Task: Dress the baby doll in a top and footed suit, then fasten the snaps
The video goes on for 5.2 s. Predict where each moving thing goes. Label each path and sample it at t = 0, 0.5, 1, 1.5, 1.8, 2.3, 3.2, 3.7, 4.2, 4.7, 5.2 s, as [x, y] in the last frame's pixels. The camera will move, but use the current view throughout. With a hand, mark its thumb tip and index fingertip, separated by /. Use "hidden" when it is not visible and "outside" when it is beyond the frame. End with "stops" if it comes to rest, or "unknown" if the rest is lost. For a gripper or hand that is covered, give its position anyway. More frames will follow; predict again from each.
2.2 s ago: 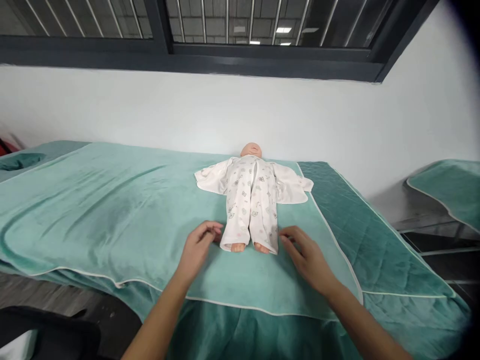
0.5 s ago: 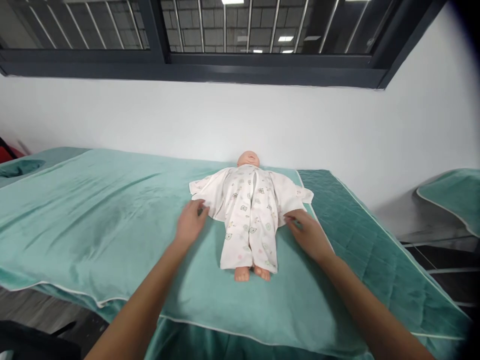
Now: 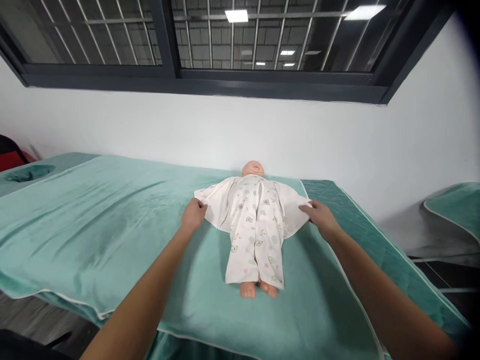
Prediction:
left hand: [206, 204]/[203, 205] [254, 218]/[262, 216] [242, 203]/[241, 209] [248, 173]/[248, 176] [257, 166]/[257, 170] [253, 174]/[251, 177] [252, 174]/[253, 177] [251, 177]/[252, 175] [251, 175]/[256, 173] [250, 174]/[255, 173] [252, 181]/[251, 184]
right hand: [300, 205]/[302, 207] [267, 228]/[261, 217] [278, 215]/[278, 219] [257, 175]/[261, 180] [260, 170]/[261, 176] [256, 174]/[254, 175] [253, 175]/[254, 177] [254, 178]/[253, 177] [258, 170]/[255, 177] [258, 173]/[255, 178] [257, 185]/[259, 186]

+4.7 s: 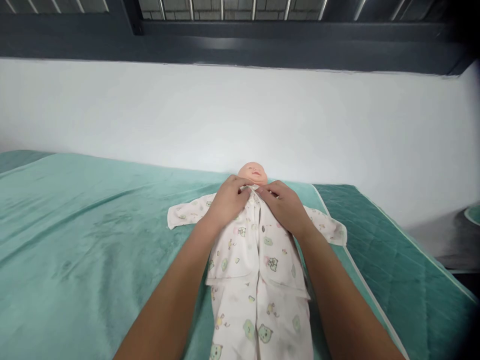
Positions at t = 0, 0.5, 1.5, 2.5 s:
left hand: [249, 189]/[257, 187] [254, 205]/[252, 208] [265, 202]/[259, 203] [258, 232]/[256, 238]
right hand: [263, 188]/[258, 194] [262, 210]/[265, 211] [259, 215]/[262, 206] [275, 238]/[279, 247]

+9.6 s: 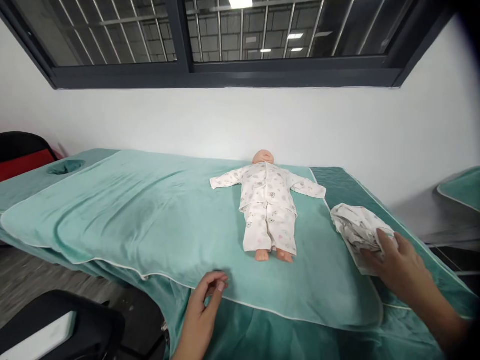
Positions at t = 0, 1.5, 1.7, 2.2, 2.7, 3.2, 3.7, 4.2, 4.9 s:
crumpled white garment with teal print: [361, 231] [327, 188] stops
left hand: [221, 284]/[223, 277] [263, 163]/[267, 160] [262, 163]/[268, 160] [266, 165]/[270, 165] [265, 168]/[269, 166] [257, 165]/[261, 166] [268, 177]/[268, 179] [268, 177]/[268, 179] [269, 178]/[272, 177]
right hand: [357, 243]/[371, 226] [272, 164]/[266, 163] [272, 164]/[264, 164] [278, 162]/[276, 157] [275, 171]/[271, 167] [277, 169]/[275, 173] [272, 176]/[271, 177] stops

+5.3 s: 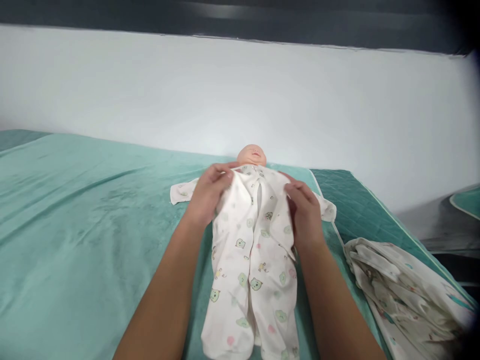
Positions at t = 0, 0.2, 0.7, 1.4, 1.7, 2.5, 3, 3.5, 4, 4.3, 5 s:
baby doll: [253, 215] [253, 215] [253, 215] [253, 215] [253, 215] [253, 215] [252, 218] [257, 221] [263, 219] [269, 220] [248, 214]
white patterned baby top: [253, 202] [253, 196] [252, 198] [251, 199] [253, 199] [252, 200] [245, 202] [215, 209] [215, 209] [218, 209] [285, 213]
left hand: [234, 175]/[233, 177] [211, 170]/[209, 170] [210, 178]/[210, 177] [217, 179]/[224, 173] [207, 180]/[216, 175] [208, 182]/[214, 174] [207, 182]/[211, 175] [198, 182]/[206, 176] [195, 184]/[206, 175] [191, 188]/[199, 174] [196, 184]/[199, 172]
right hand: [288, 186]/[287, 190] [296, 185]/[297, 184] [288, 193]/[288, 187] [282, 181]/[279, 181] [292, 180]/[289, 188] [289, 175]/[285, 174] [215, 184]/[213, 176] [220, 191]/[220, 181] [226, 177]/[223, 174] [231, 170]/[230, 169] [268, 175]/[266, 167]

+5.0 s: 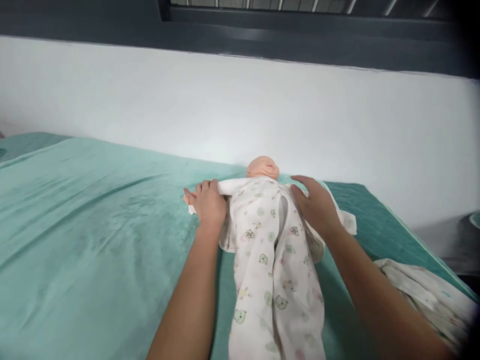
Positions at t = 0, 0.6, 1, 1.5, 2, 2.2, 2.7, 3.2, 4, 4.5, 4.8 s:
baby doll: [269, 228] [269, 228] [263, 223] [259, 226] [259, 225] [259, 226] [267, 221] stops
white patterned baby top: [309, 227] [313, 214] [319, 223] [319, 219] [323, 220] [340, 223] stops
white patterned baby pants: [275, 276] [275, 276] [275, 276] [275, 276] [275, 276] [275, 276] [275, 276] [277, 274] [272, 277] [272, 283] [272, 286]
left hand: [216, 193]/[219, 181] [285, 184]/[291, 182] [305, 206]/[311, 205] [302, 199]/[303, 193] [307, 192]/[307, 187] [318, 196]/[314, 187] [259, 199]/[249, 179] [249, 204]/[255, 200] [262, 208]/[257, 199] [265, 211]/[256, 214] [263, 214]/[256, 218]
right hand: [291, 187]/[287, 179] [321, 200]/[314, 196] [321, 197]/[314, 200] [330, 196]/[320, 196] [336, 198]/[334, 189] [355, 200]/[360, 183] [289, 199]/[281, 181] [309, 204]/[298, 194] [278, 219]/[282, 196] [282, 217]/[293, 216] [291, 215]/[298, 223]

